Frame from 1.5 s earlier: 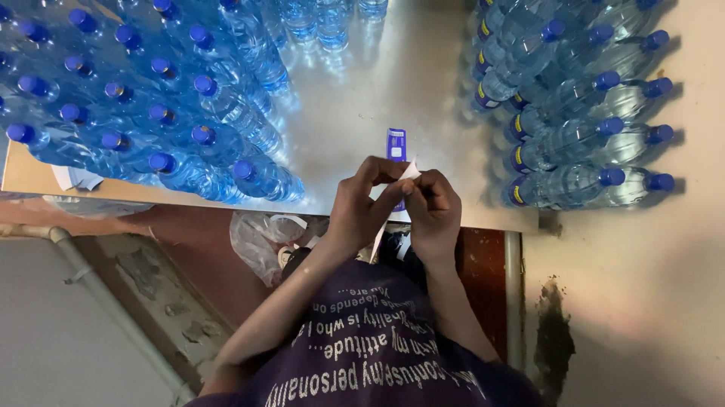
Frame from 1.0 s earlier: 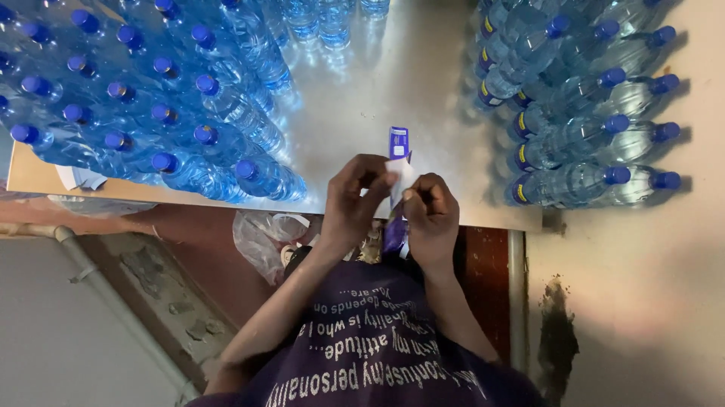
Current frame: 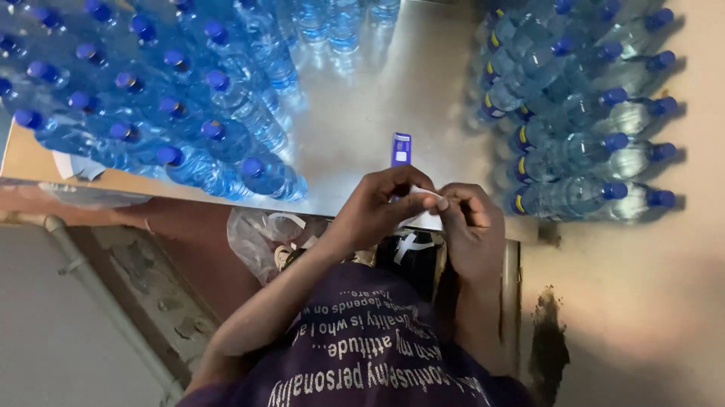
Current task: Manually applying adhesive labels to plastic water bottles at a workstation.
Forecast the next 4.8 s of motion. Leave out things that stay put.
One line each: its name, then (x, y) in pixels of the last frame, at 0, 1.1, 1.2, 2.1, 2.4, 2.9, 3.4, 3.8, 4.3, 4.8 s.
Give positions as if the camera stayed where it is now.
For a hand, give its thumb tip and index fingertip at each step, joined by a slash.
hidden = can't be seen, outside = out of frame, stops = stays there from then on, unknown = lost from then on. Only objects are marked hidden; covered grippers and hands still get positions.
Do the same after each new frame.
purple adhesive label: (424, 210) (318, 113) (339, 124) (451, 199) (411, 202) (358, 194) (348, 207) (348, 201) (347, 207) (342, 208)
clear water bottle with blue cap: (344, 23) (344, 23) (344, 23) outside (340, 69) (357, 163) (359, 159) (359, 153) (355, 162) (345, 170)
left hand: (435, 202)/(436, 187) (353, 162)/(347, 160) (378, 178)/(372, 162) (349, 4)/outside (354, 81)/(312, 62) (368, 184)/(343, 175) (332, 194)/(331, 200) (334, 184)/(326, 194) (329, 192)/(330, 204) (326, 206)/(330, 211)
right hand: (446, 195)/(439, 198) (373, 212)/(359, 209) (395, 180)/(373, 176) (491, 219)/(496, 221) (459, 200)/(464, 201) (398, 195)/(403, 198) (385, 204)/(388, 209) (382, 192)/(384, 197) (371, 198)/(374, 201) (363, 189)/(357, 194)

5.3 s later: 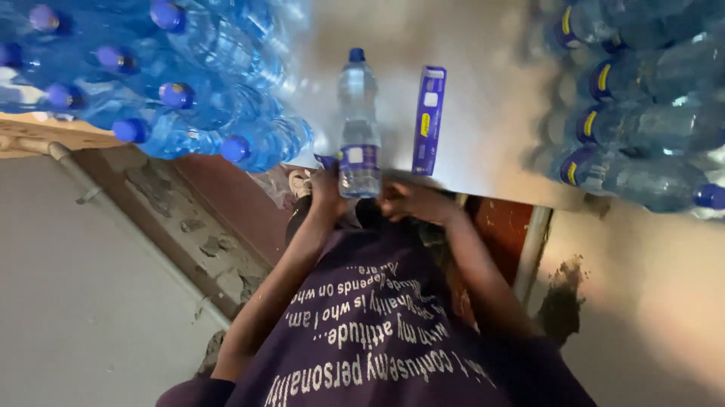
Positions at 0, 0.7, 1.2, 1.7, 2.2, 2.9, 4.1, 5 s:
purple adhesive label: (356, 157) (413, 183) (439, 225) (545, 115) (571, 89) stops
purple adhesive label: hidden hidden hidden hidden hidden (448, 112) (421, 178) (428, 202)
clear water bottle with blue cap: (358, 122) (433, 143) (504, 192) (609, 105) (636, 69) stops
left hand: (356, 173)/(343, 169) (388, 162)/(386, 161) (446, 223)/(428, 147) (320, 190)/(322, 163) (308, 195)/(303, 171) (336, 205)/(332, 179) (430, 182)/(430, 166) (440, 180)/(442, 165)
right hand: (380, 186)/(375, 171) (461, 121)/(410, 104) (434, 173)/(464, 143) (565, 80)/(619, 88) (544, 82)/(589, 89) (457, 130)/(453, 123) (427, 173)/(434, 170) (449, 179)/(443, 182)

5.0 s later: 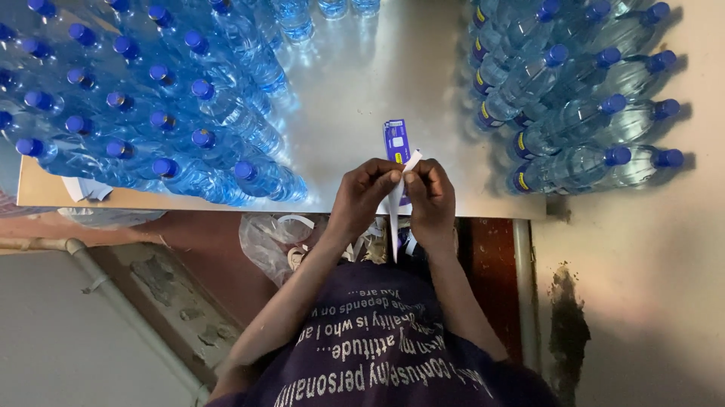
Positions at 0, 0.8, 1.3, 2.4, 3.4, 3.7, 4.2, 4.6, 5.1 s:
purple adhesive label: (398, 198) (448, 166) (422, 194) (388, 202) (305, 174) (297, 168) (368, 115) (455, 154) (438, 232)
clear water bottle with blue cap: (332, 8) (332, 8) (332, 8) (332, 8) (332, 8) (332, 8) (332, 8) (332, 8) (344, 80)
left hand: (402, 178)/(402, 167) (337, 178)/(335, 186) (363, 212)/(343, 189) (376, 185)/(370, 187) (272, 146)/(257, 152) (286, 152)/(269, 158) (387, 187)/(383, 160) (364, 53)/(338, 35) (374, 12)/(331, 3)
right hand: (408, 174)/(406, 181) (472, 177)/(473, 176) (440, 190)/(445, 197) (439, 189)/(430, 193) (381, 219)/(380, 223) (376, 256)/(380, 260) (388, 176)/(395, 169) (487, 197)/(497, 198) (488, 241)/(486, 243)

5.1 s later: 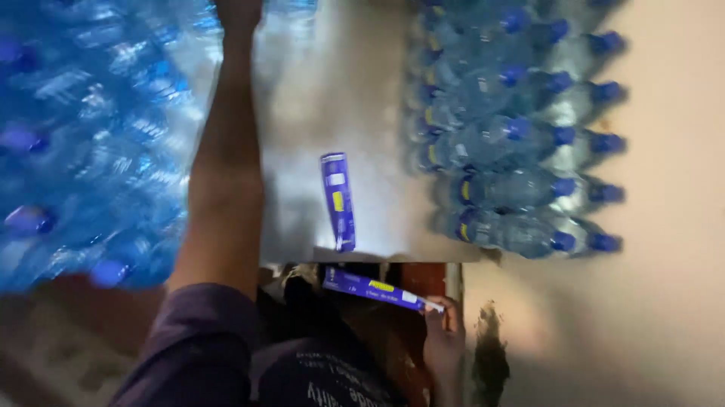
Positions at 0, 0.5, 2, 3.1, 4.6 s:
purple adhesive label: (379, 291) (331, 258) (292, 256) (272, 266) (350, 324)
clear water bottle with blue cap: (270, 108) (283, 187) (310, 213) (279, 228) (385, 273)
left hand: (310, 28)/(251, 5) (299, 200)/(271, 191) (279, 242)/(270, 246) (247, 256)/(271, 252) (354, 344)/(369, 278)
right hand: (432, 306)/(429, 303) (381, 255)/(387, 251) (336, 245)/(332, 261) (291, 299)/(290, 266) (375, 288)/(396, 235)

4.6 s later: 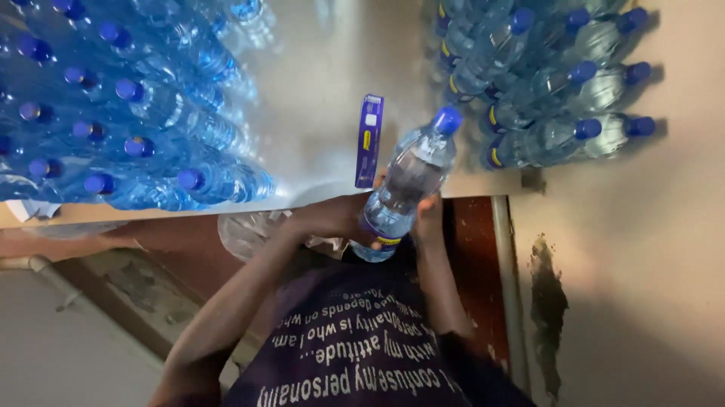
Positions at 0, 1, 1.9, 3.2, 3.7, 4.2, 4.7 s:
purple adhesive label: (382, 234) (464, 122) stops
purple adhesive label: hidden hidden (370, 155) (262, 248) (252, 304) (252, 286) (260, 289)
clear water bottle with blue cap: (408, 184) (501, 93) stops
stack of purple labels: (368, 140) (375, 127) (352, 138) stops
left hand: (383, 243)/(395, 193) (431, 123)/(416, 95) (354, 127)/(357, 127) (242, 228)/(253, 221) (216, 266)/(237, 265) (214, 261)/(227, 254) (259, 240)/(261, 226)
right hand: (403, 204)/(421, 160) (391, 145)/(392, 147) (377, 167)/(364, 168) (278, 211)/(285, 208) (281, 259)/(284, 257) (257, 263)/(269, 257) (247, 246)/(266, 238)

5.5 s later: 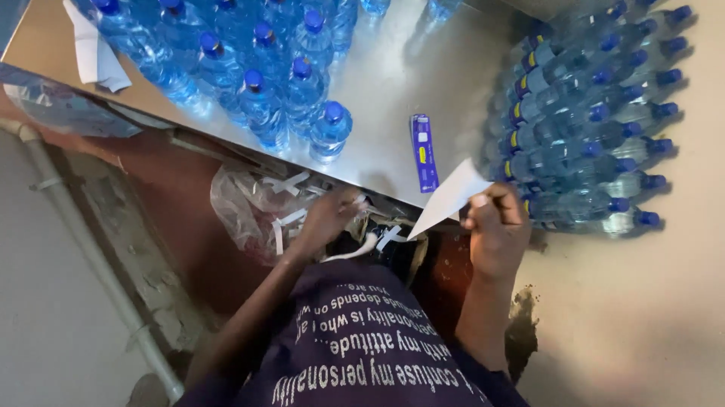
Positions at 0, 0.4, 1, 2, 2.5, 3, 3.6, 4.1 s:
purple adhesive label: (450, 196) (433, 200) (349, 152) (535, 133) (475, 175) (412, 157) (392, 171) (390, 172)
clear water bottle with blue cap: (442, 9) (442, 9) (442, 9) (442, 9) (412, 74) (383, 139) (400, 135) (398, 140)
left hand: (358, 208)/(351, 196) (436, 193)/(437, 192) (308, 121)/(311, 124) (478, 40)/(450, 7) unknown
right hand: (482, 195)/(482, 198) (450, 200)/(441, 196) (412, 192)/(400, 195) (564, 176)/(565, 180) (532, 180)/(532, 181) (448, 166)/(454, 163) (421, 173)/(421, 174) (417, 170)/(417, 170)

